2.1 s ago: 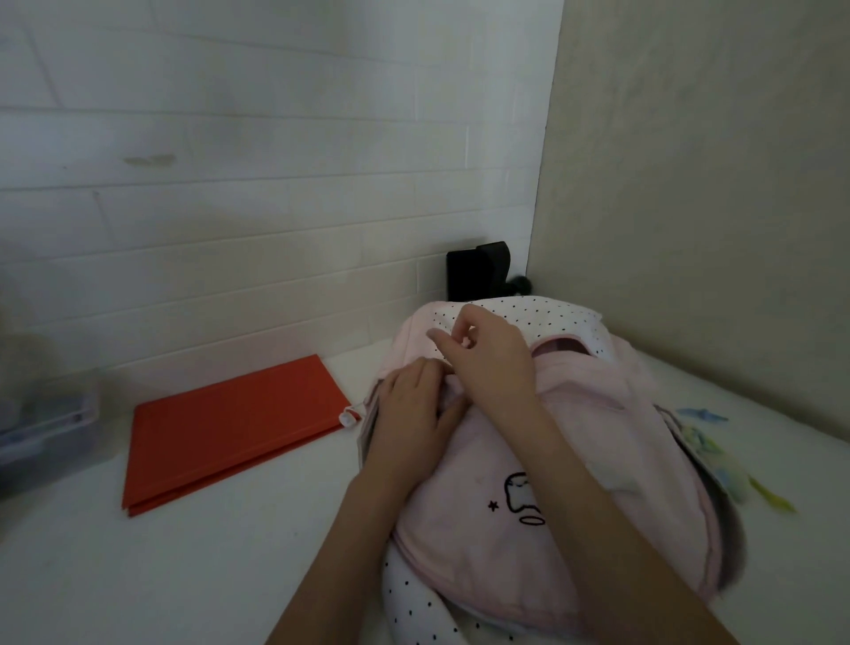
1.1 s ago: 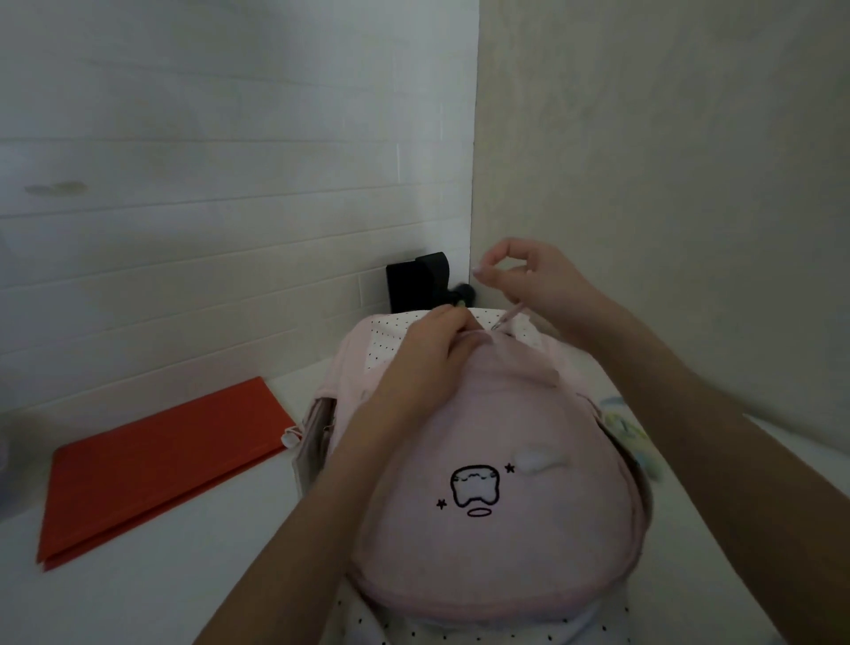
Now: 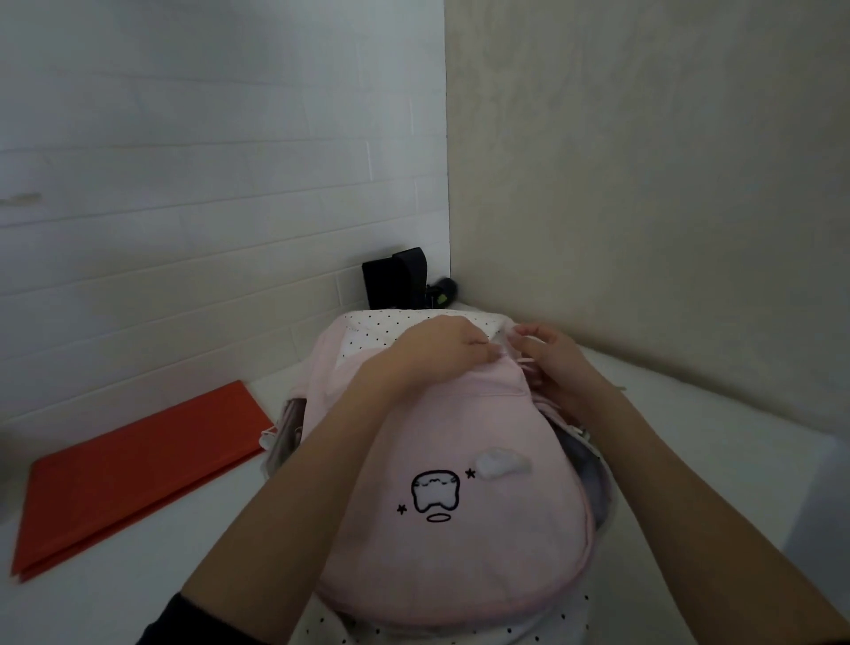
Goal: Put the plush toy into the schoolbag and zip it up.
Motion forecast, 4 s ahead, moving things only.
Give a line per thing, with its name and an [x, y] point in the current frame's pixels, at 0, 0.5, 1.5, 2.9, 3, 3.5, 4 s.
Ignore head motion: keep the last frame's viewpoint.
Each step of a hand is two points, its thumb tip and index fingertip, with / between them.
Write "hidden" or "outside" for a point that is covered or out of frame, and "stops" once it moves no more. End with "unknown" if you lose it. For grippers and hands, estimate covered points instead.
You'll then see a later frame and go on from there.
pink and white polka-dot backpack: [442, 463] [439, 470] [441, 531] [450, 547] [446, 554] [443, 554] [437, 553]
left hand: [503, 343]/[462, 358] [532, 378]/[531, 370] [599, 526]/[546, 575] [450, 538]/[442, 590] [444, 541]/[438, 609] [464, 537]/[438, 582] [381, 542]/[364, 559]
right hand: [507, 336]/[513, 337] [526, 394]/[552, 423] [535, 606]/outside [436, 563]/[491, 562] [440, 577]/[504, 572] [469, 530]/[456, 521] [487, 520]/[460, 528]

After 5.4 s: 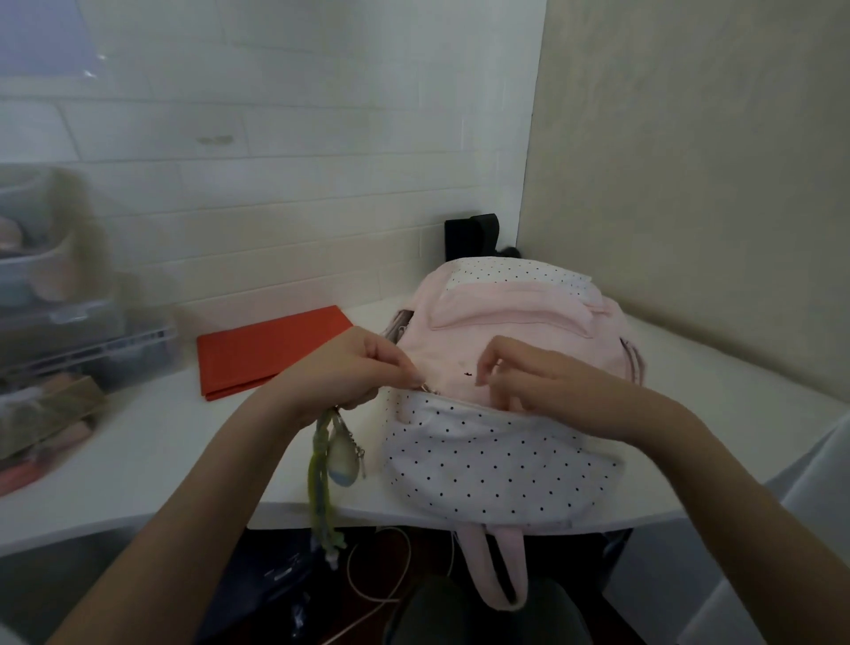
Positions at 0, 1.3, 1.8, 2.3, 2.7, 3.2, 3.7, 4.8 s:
pink and white polka-dot backpack: [509, 383] [504, 379] [502, 382] [509, 387] [502, 391] [461, 316] [422, 318] [422, 321]
left hand: [420, 379]/[418, 391] [403, 374]/[377, 391] [372, 325]/[367, 330] [397, 313]/[385, 321] [365, 366]/[368, 346] [271, 243]/[336, 241] [325, 207]/[332, 191] [328, 198]/[324, 206]
right hand: [482, 383]/[485, 387] [397, 408]/[448, 421] [412, 421]/[438, 416] [422, 435]/[471, 436] [443, 464]/[456, 460] [440, 131]/[424, 170] [423, 30]/[396, 66] [540, 232]/[498, 246]

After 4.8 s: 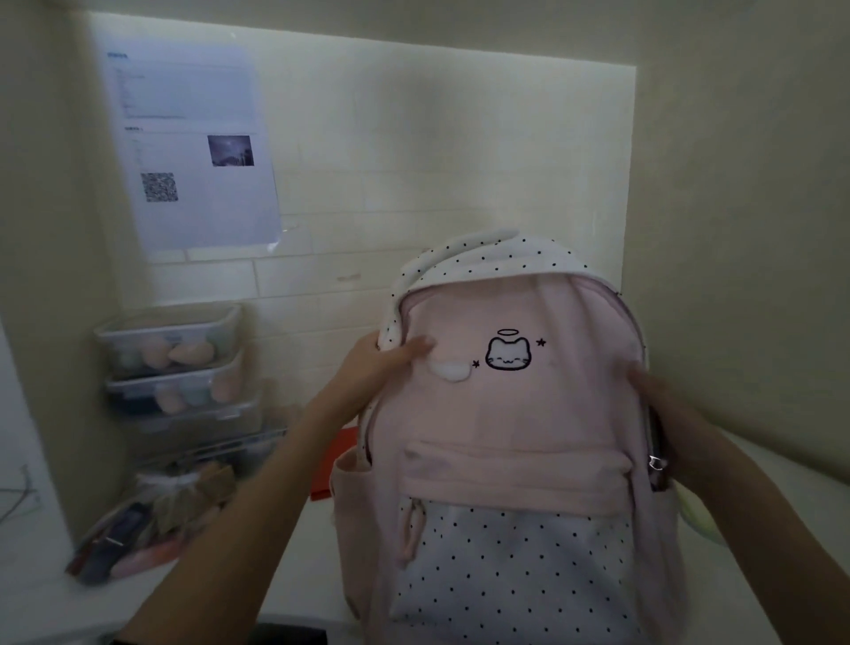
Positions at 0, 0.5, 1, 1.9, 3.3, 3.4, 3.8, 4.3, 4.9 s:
pink and white polka-dot backpack: [509, 452] [497, 470] [512, 440] [506, 452] outside outside outside outside outside
left hand: [429, 338]/[426, 340] [409, 375]/[424, 359] [438, 321]/[435, 339] [421, 435]/[413, 403] [804, 310]/[814, 310] [817, 326]/[821, 334] [777, 337]/[781, 364] outside outside/[845, 416]
right hand: [626, 377]/[586, 379] [557, 377]/[558, 341] [590, 355]/[585, 347] [578, 428]/[575, 382] outside outside outside outside outside

